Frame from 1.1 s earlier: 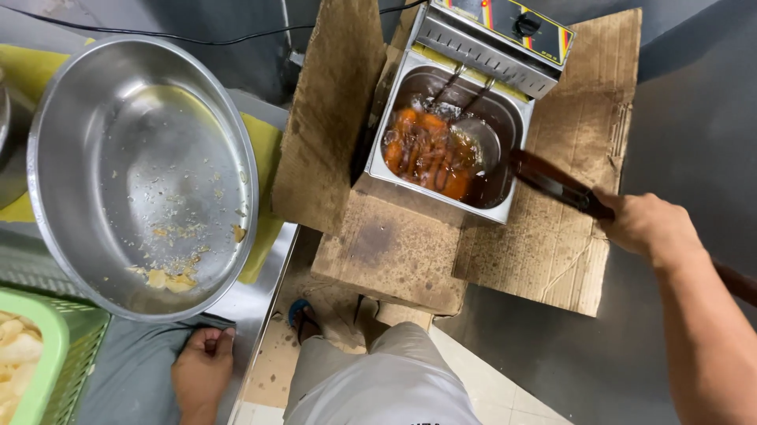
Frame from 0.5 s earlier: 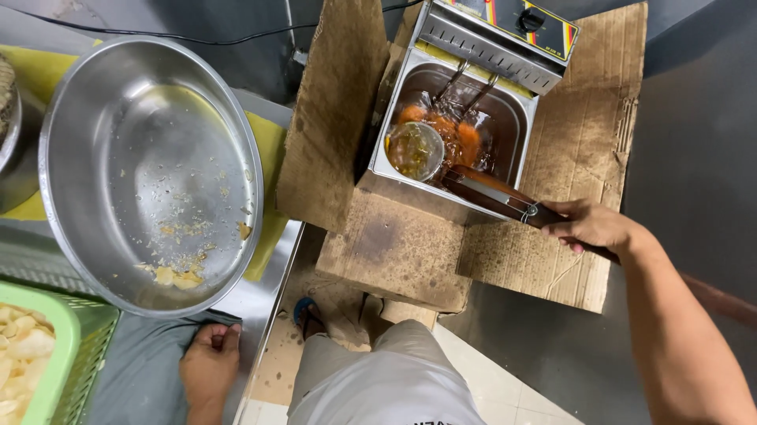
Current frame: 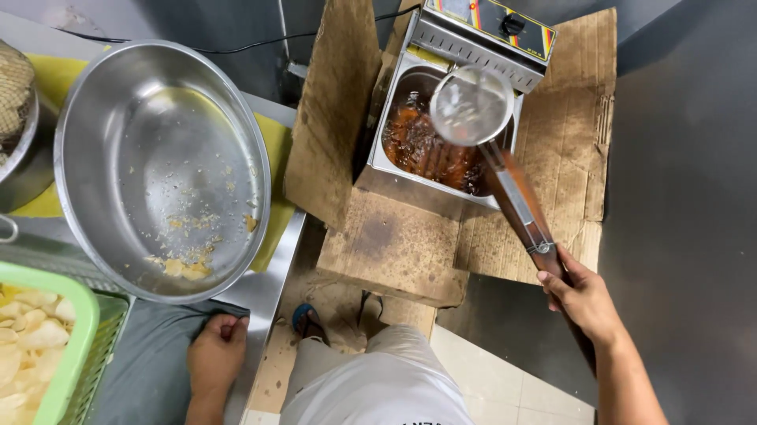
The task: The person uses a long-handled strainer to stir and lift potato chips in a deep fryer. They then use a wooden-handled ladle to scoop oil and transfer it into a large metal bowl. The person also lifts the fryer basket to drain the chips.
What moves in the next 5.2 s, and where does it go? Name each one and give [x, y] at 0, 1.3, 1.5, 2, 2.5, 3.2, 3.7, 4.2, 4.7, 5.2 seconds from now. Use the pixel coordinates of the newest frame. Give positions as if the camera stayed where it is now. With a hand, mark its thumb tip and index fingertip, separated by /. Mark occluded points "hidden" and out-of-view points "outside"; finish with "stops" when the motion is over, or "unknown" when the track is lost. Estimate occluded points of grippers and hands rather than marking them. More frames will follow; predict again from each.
mesh strainer with long wooden handle: [530, 224] [366, 255] [317, 269] [313, 255] [365, 214] [553, 166] [561, 179] [542, 139] [523, 166] [534, 181]
right hand: [538, 274]/[552, 240] [415, 330]/[411, 279] [385, 325]/[360, 282] [370, 307]/[354, 266] [395, 271]/[396, 221] [589, 197]/[567, 169] [611, 194]/[574, 174] [576, 162]/[556, 141] [562, 189]/[535, 163] [574, 205]/[548, 180]

